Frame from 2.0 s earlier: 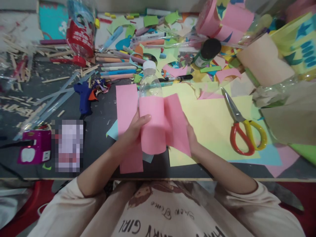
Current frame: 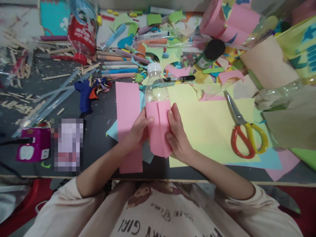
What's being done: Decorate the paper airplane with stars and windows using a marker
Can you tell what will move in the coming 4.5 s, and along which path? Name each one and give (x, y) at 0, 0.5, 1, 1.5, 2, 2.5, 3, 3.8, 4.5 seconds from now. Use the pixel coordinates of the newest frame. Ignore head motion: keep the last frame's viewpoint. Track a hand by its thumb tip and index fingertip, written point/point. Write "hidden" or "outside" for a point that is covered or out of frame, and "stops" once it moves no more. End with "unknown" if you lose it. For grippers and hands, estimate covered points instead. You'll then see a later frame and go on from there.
clear plastic bottle with white cap: (157, 96) (141, 96) (156, 128) (159, 135) (171, 141) (175, 144) (176, 141) (174, 152) (175, 140)
pink paper bottle wrap: (159, 128) (158, 122) (169, 109) (167, 104) (174, 110) (180, 112) (182, 107) (183, 100) (180, 107)
right hand: (163, 135)/(169, 109) (159, 137)/(158, 113) (180, 114)/(164, 99) (177, 111)/(179, 89) (181, 111)/(162, 110) (184, 117)/(164, 110) (188, 111)/(171, 107) (186, 110)/(168, 110) (186, 109)/(171, 106)

